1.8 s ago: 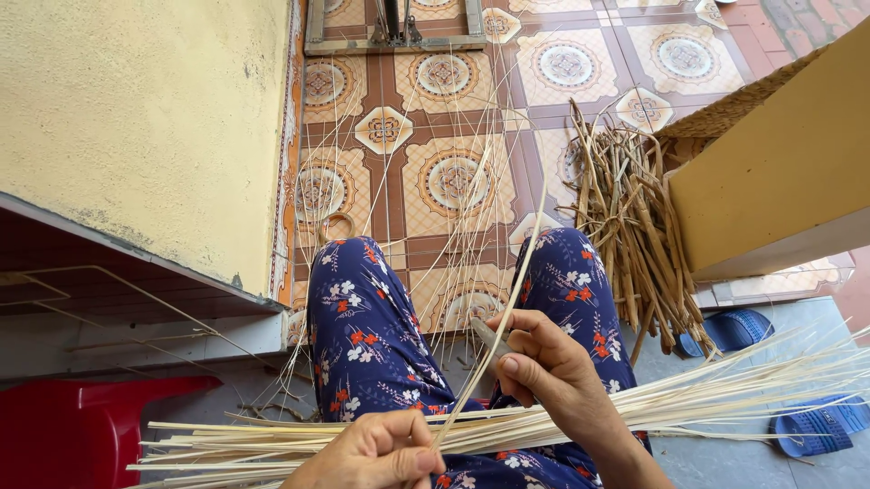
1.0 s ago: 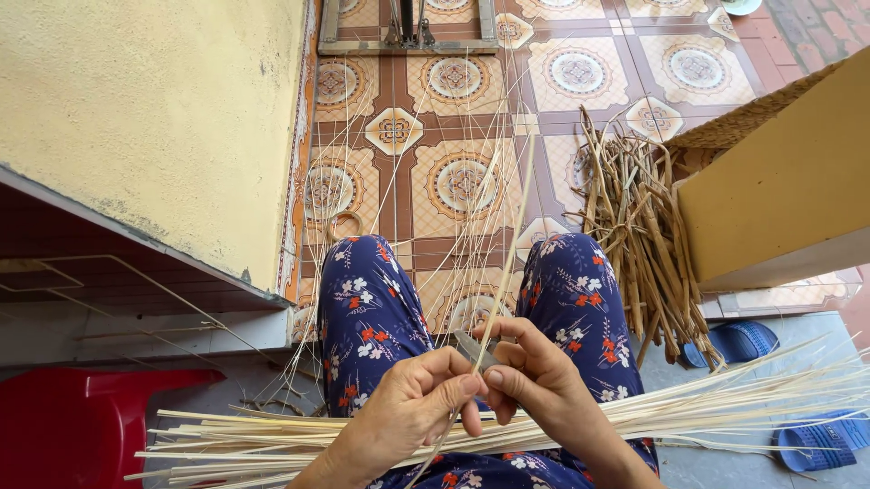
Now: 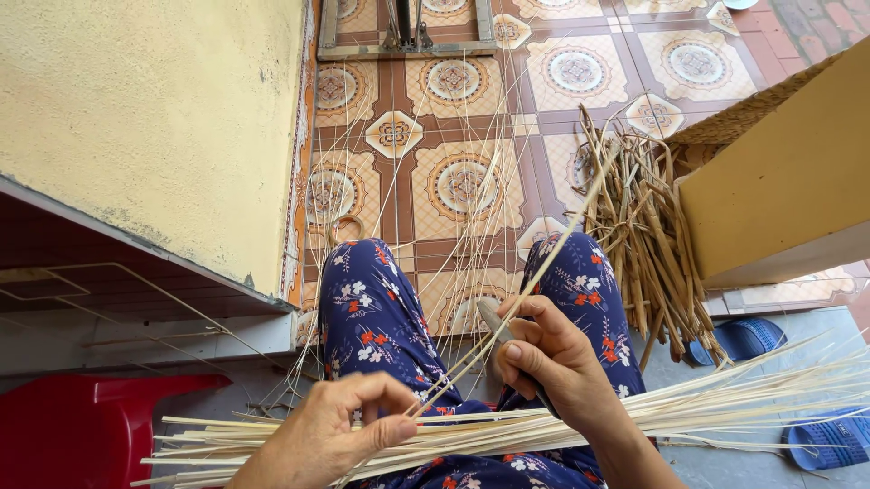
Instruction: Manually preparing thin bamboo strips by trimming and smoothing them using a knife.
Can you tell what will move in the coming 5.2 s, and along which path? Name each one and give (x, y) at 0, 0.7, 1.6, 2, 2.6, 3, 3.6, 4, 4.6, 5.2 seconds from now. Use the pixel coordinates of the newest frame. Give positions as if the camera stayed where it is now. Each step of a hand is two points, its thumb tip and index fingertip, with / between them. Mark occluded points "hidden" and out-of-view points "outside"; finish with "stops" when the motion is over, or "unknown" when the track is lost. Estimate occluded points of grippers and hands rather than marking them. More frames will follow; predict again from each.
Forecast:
small knife with black handle: (508, 342) (509, 351) (514, 343) (500, 346) (549, 329) (517, 335) (517, 334) (521, 332) (514, 338) (524, 333)
long thin bamboo strip: (514, 310) (516, 308) (528, 321) (518, 319) (550, 297) (539, 301) stops
left hand: (413, 419)/(414, 416) (450, 389)/(460, 407) (343, 393)/(349, 378) (465, 361)/(477, 351) (387, 403)/(407, 398) (430, 408)/(425, 336) (452, 378)/(460, 378) (393, 409)/(408, 414) (481, 363)/(490, 350) (440, 405)/(438, 359)
right hand: (509, 343)/(496, 315) (508, 350)/(495, 319) (516, 349)/(506, 317) (502, 356)/(493, 322) (547, 325)/(539, 294) (518, 342)/(511, 313) (520, 341)/(510, 314) (523, 337)/(514, 313) (518, 344)/(510, 317) (524, 339)/(517, 312)

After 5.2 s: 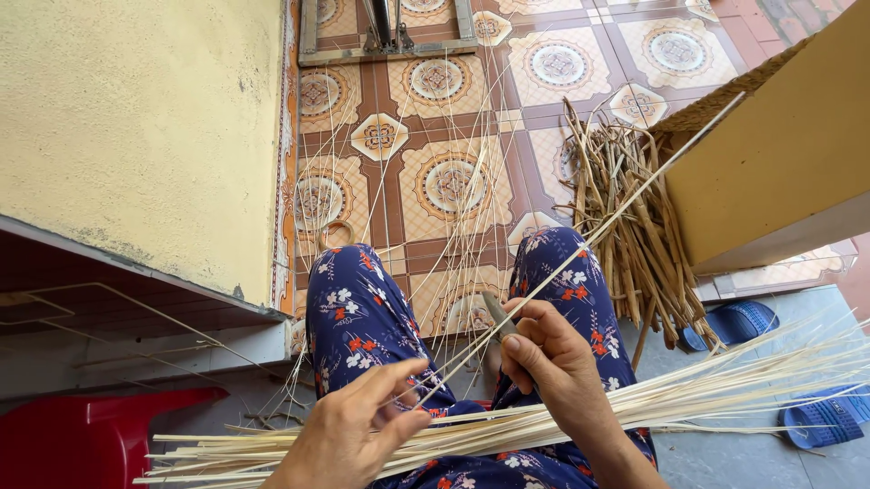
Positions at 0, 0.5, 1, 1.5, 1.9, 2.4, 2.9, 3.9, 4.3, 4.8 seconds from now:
small knife with black handle: (508, 333) (493, 342) (492, 346) (484, 360) (483, 365) (501, 359) (486, 362) (489, 381) (493, 376) (485, 386)
long thin bamboo strip: (523, 302) (512, 308) (511, 310) (506, 318) (503, 319) (511, 317) (505, 321) (508, 336) stops
left hand: (425, 411)/(422, 364) (460, 369)/(465, 350) (423, 401)/(428, 377) (468, 379)/(465, 351) (460, 379)/(460, 365) (434, 411)/(441, 393) (464, 376)/(463, 363) (465, 378)/(473, 378) (471, 388)/(480, 387) (472, 402)/(471, 410)
right hand: (509, 339)/(500, 311) (497, 350)/(487, 324) (496, 350)/(485, 325) (490, 365)/(481, 336) (487, 369)/(475, 343) (501, 356)/(490, 328) (490, 369)/(479, 340) (493, 390)/(481, 355) (501, 385)/(488, 362) (496, 391)/(484, 367)

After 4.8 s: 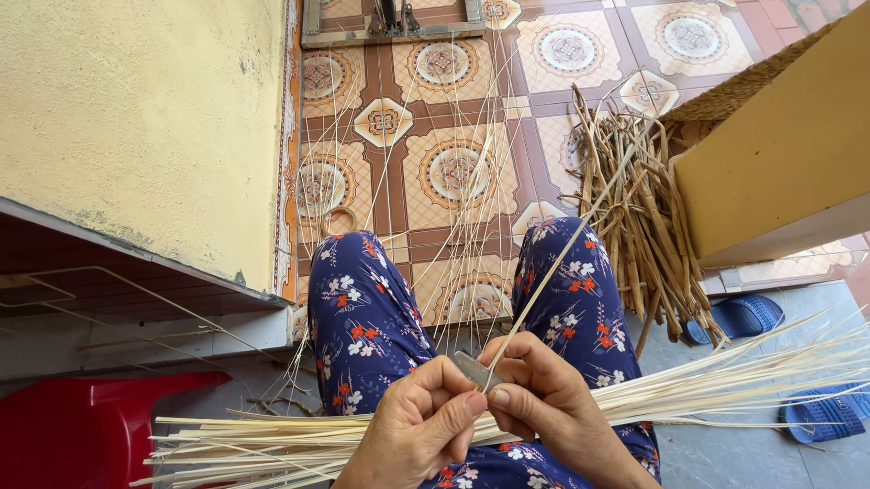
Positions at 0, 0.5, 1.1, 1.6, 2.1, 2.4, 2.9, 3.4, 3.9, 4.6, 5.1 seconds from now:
small knife with black handle: (488, 380) (492, 378) (491, 373) (500, 363) (530, 349) (525, 345) (538, 344) (553, 343) hidden hidden (459, 285)
long thin bamboo strip: (513, 333) (513, 330) (513, 327) (517, 323) (533, 318) (531, 313) (536, 308) (435, 364) (513, 280) (414, 285) (426, 288)
left hand: (475, 397)/(473, 404) (458, 419)/(452, 424) (473, 389)/(477, 402) (456, 413)/(455, 425) (446, 431)/(440, 440) (440, 432)/(435, 441) (432, 443)/(425, 449) (428, 376)/(438, 382) (433, 281)/(445, 279) (412, 271)/(424, 288) (422, 269)/(424, 271)
right hand: (499, 386)/(487, 362) (502, 377)/(489, 356) (498, 379)/(487, 353) (501, 368)/(490, 350) (528, 344)/(516, 329) (527, 344)/(514, 327) (540, 329)/(525, 321) (532, 324)/(517, 305) (619, 191)/(617, 200) (659, 88)/(661, 125) (428, 263)/(430, 270)

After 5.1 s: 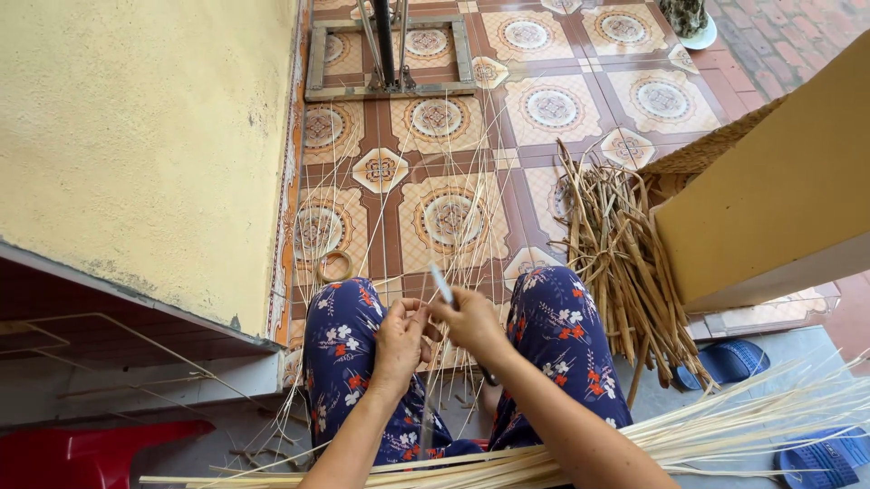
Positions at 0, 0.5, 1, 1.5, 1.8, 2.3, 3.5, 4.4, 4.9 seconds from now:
small knife with black handle: (462, 323) (654, 91) (546, 262) (552, 347) (553, 398) (587, 418) (576, 426) (568, 420) (567, 418)
long thin bamboo strip: (430, 326) (570, 187) (445, 295) (526, 313) (510, 349) (558, 368) (553, 368) stops
left hand: (426, 307)/(427, 308) (416, 307)/(426, 304) (429, 322)/(433, 310) (524, 323)/(527, 294) (539, 351)/(541, 333) (555, 377)/(556, 362) stops
right hand: (432, 301)/(433, 308) (622, 46)/(609, 57) (530, 231)/(515, 216) (524, 324)/(509, 329) (538, 360)/(520, 343) (611, 413)/(571, 356) (597, 425)/(567, 364) (586, 422)/(559, 366) (584, 414)/(560, 363)

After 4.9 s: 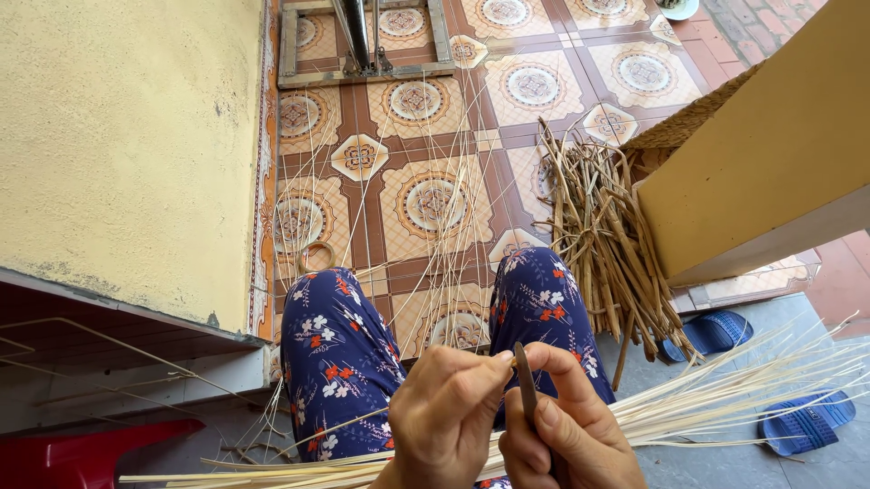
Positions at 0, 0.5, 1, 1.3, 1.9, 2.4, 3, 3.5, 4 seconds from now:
small knife with black handle: (531, 412) (541, 401) (533, 389) (519, 380) (496, 393) (500, 393) (502, 390) (508, 387) (514, 384)
long thin bamboo strip: (508, 361) (509, 364) (505, 355) (495, 347) (485, 342) (491, 340) (495, 335) stops
left hand: (514, 371)/(506, 357) (503, 377)/(503, 350) (489, 369)/(492, 347) (474, 368)/(481, 351) (466, 361)/(472, 344) (467, 363)/(473, 347) (471, 362)/(472, 350) (461, 366)/(470, 353) (457, 362)/(466, 352)
right hand: (548, 408)/(525, 356) (552, 390)/(529, 351) (542, 374)/(518, 340) (527, 366)/(503, 338) (507, 358)/(482, 340) (503, 355)/(480, 338) (503, 350)/(478, 342) (506, 347)/(485, 340) (507, 338)/(487, 328)

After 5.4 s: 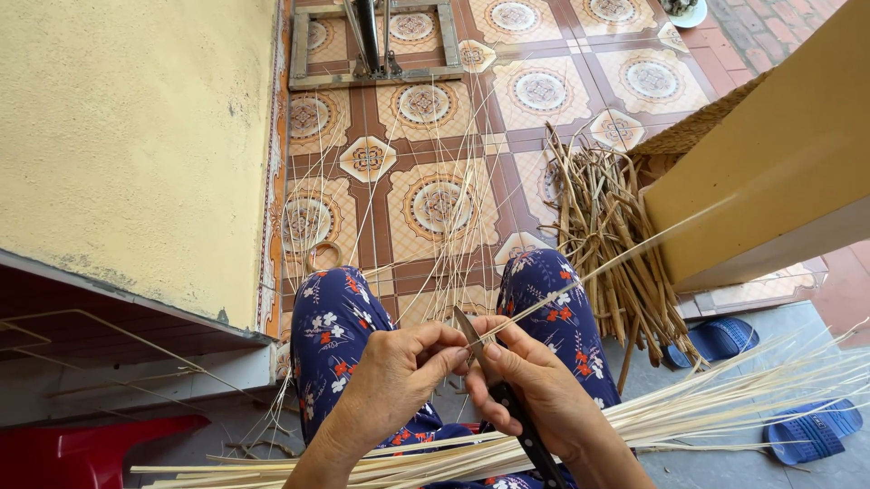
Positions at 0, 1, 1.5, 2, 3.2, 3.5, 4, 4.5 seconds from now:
small knife with black handle: (500, 390) (506, 387) (502, 390) (493, 382) (539, 270) (490, 330) (643, 95) (691, 60)
long thin bamboo strip: (496, 330) (469, 315) (463, 307) (460, 311) (538, 234) (453, 285) (627, 76) hidden
curved pale bamboo strip: hidden hidden hidden hidden (408, 442) (408, 442) (408, 442) (466, 415)
left hand: (461, 353)/(465, 346) (452, 333)/(454, 335) (454, 319)/(454, 319) (449, 328)/(446, 328) (476, 306)/(474, 291) (459, 294)/(465, 306) (473, 431)/(478, 418) (470, 424)/(472, 425)
right hand: (492, 341)/(472, 334) (496, 336)/(476, 323) (488, 347)/(465, 310) (472, 336)/(457, 303) (524, 225)/(516, 230) (470, 269)/(461, 268) (659, 15)/(645, 27) (665, 2)/(632, 19)

